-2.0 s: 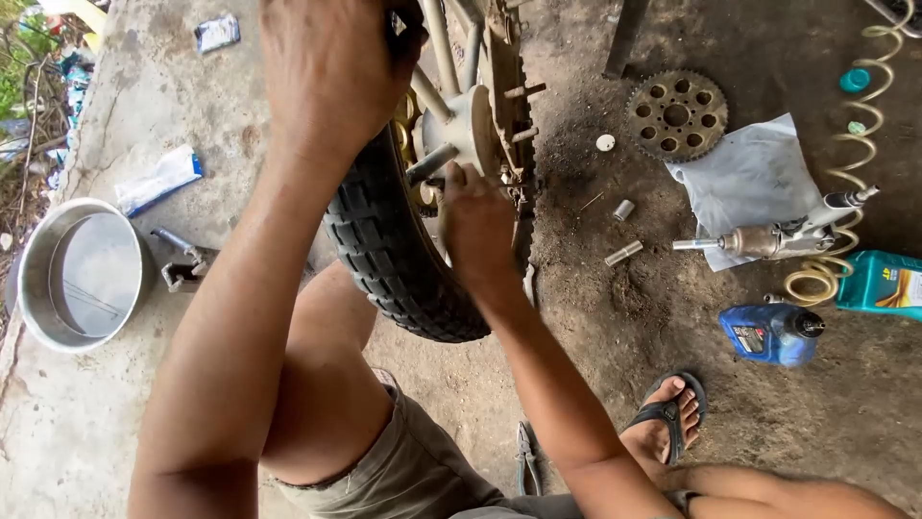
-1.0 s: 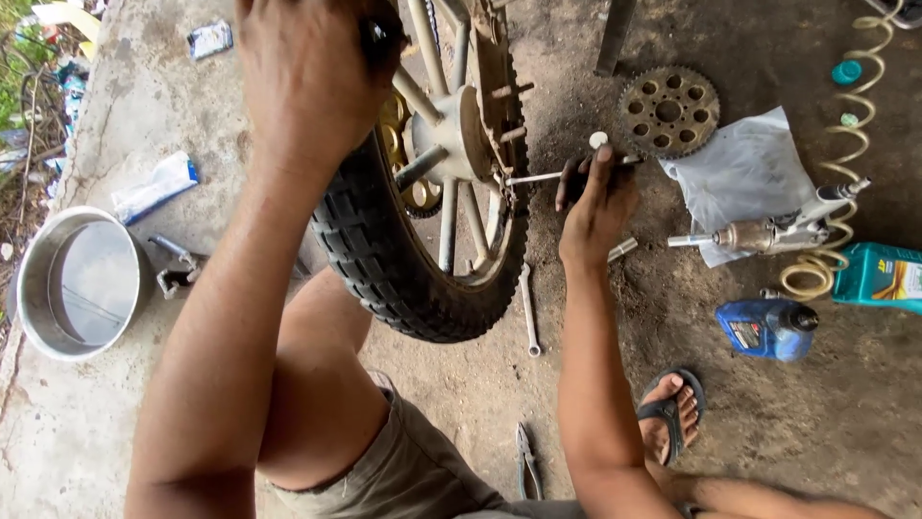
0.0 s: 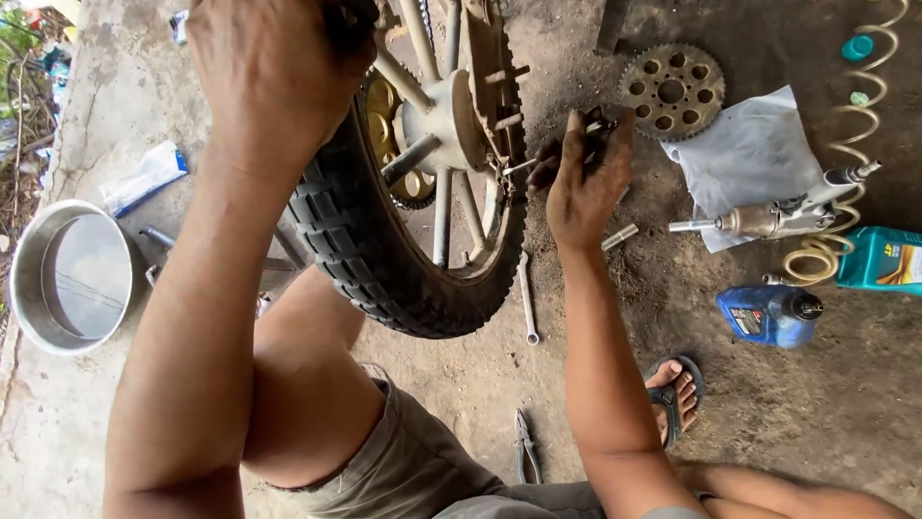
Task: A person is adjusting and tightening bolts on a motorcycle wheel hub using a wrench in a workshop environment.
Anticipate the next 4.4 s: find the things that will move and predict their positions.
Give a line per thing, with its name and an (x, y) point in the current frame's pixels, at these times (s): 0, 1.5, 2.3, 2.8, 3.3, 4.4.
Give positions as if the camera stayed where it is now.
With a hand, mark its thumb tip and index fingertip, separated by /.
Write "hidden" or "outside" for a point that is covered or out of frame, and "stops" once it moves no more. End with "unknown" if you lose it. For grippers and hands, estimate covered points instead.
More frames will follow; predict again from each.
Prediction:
silver combination wrench: (536, 161) hidden (544, 182) (541, 176) hidden (541, 173)
right hand: (576, 136)/(609, 102) (477, 140)/(476, 146) (605, 157)/(594, 172) (635, 144)/(616, 167) (401, 172)/(422, 201) (620, 157)/(611, 172)

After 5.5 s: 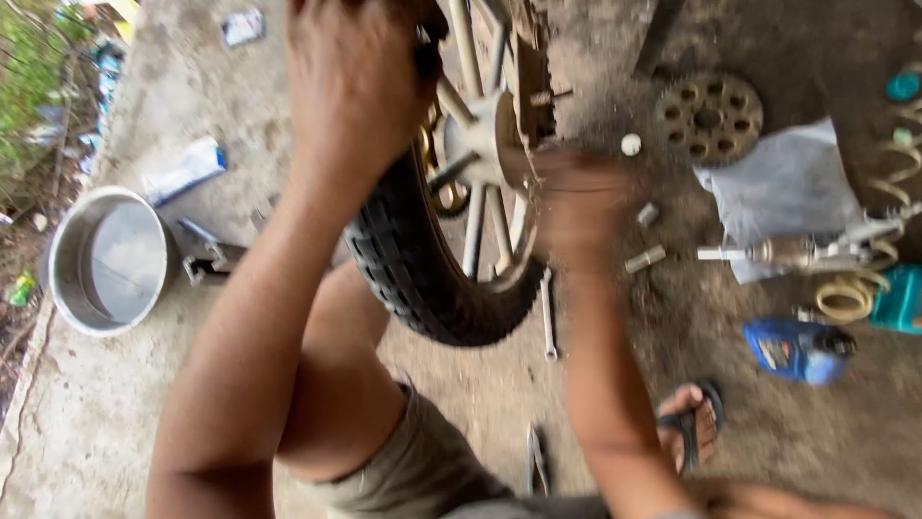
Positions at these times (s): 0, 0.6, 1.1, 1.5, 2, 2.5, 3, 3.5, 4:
silver combination wrench: hidden (608, 176) (590, 168) (573, 172) (572, 171) (550, 186) (571, 170) (553, 184) (610, 165)
left hand: (412, 28)/(411, 19) (400, 49)/(400, 27) (409, 40)/(416, 23) (421, 52)/(433, 15) (420, 46)/(422, 11) (420, 30)/outside (411, 36)/outside (405, 35)/(415, 9) (409, 33)/(418, 18)
right hand: (565, 150)/(583, 132) (756, 159)/(711, 160) (637, 92)/(650, 101) (603, 164)/(679, 166) (611, 149)/(631, 182) (554, 191)/(542, 189) (626, 150)/(641, 171) (552, 189)/(548, 203) (619, 182)/(651, 158)

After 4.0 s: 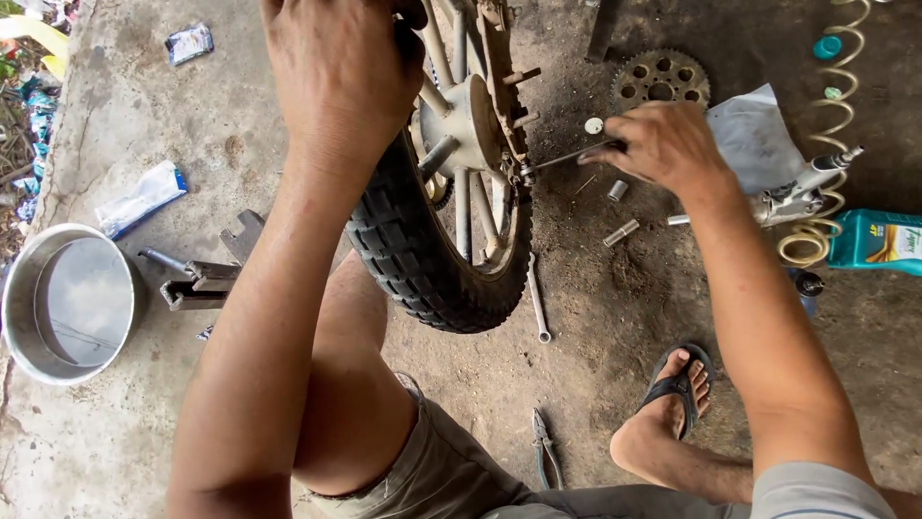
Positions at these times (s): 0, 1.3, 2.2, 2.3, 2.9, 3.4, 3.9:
silver combination wrench: (579, 153) (549, 173) hidden hidden (546, 179) (543, 171) (540, 155)
right hand: (590, 167)/(616, 142) (562, 178)/(565, 172) (429, 176)/(444, 165) (445, 175)/(445, 167) (605, 169)/(596, 172) (631, 158)/(603, 170) (605, 97)/(578, 131)

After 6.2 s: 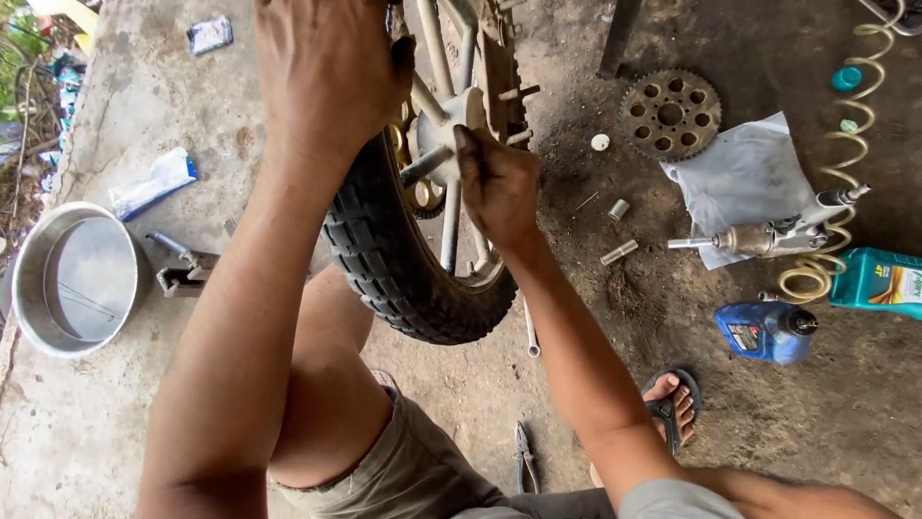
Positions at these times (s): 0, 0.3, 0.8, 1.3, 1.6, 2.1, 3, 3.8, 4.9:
silver combination wrench: hidden (539, 170) (537, 186) (548, 175) (559, 166) (526, 176) (560, 168) (537, 182) hidden
blue oil bottle: (765, 332) (765, 332) (765, 332) (765, 332) (765, 332) (765, 332) (765, 332) (765, 332) (740, 321)
right hand: (462, 137)/(458, 159) (618, 116)/(584, 149) (600, 176)/(585, 175) (477, 132)/(463, 156) (654, 111)/(618, 147) (573, 119)/(548, 147) (616, 127)/(595, 151) (598, 185)/(577, 189) (778, 336)/(746, 319)

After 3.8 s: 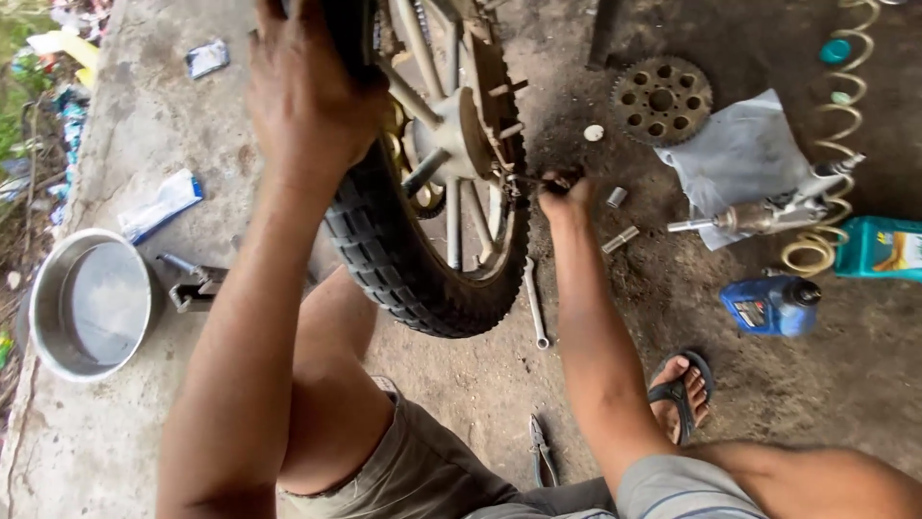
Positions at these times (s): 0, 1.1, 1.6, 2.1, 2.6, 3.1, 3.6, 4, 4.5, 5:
silver combination wrench: (536, 179) hidden hidden hidden hidden hidden hidden hidden (538, 180) (558, 175)
blue oil bottle: (768, 306) (746, 307) (674, 243) (615, 220) (610, 219) (618, 219) (748, 297) (676, 259) stops
left hand: (369, 93)/outside (359, 75)/(345, 71) unknown
right hand: (596, 177)/(576, 183) (786, 313)/(753, 300) (710, 234)/(688, 228) (627, 212)/(654, 204) (618, 212)/(655, 211) (628, 214)/(635, 210) (751, 301)/(734, 286) (685, 323)/(666, 298) (579, 167)/(562, 161) (660, 138)/(631, 164)

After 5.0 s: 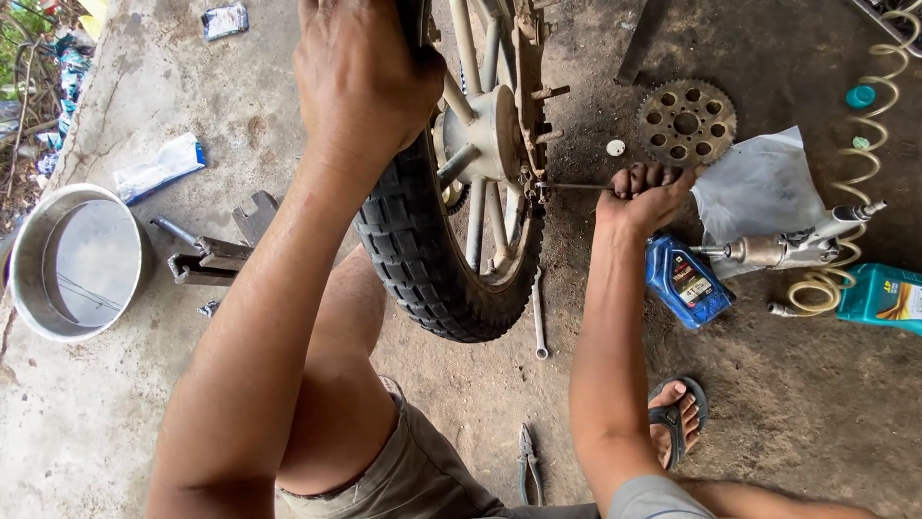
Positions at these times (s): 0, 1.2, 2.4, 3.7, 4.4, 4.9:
silver combination wrench: (588, 186) (592, 173) (594, 178) (589, 183) (590, 186) (612, 183)
left hand: (410, 63)/(389, 6) (426, 69)/outside (416, 79)/outside (413, 91)/outside (426, 81)/outside (425, 79)/outside
right hand: (697, 161)/(664, 184) (691, 128)/(652, 145) (676, 152)/(660, 169) (672, 160)/(658, 189) (682, 160)/(662, 183) (722, 153)/(675, 181)

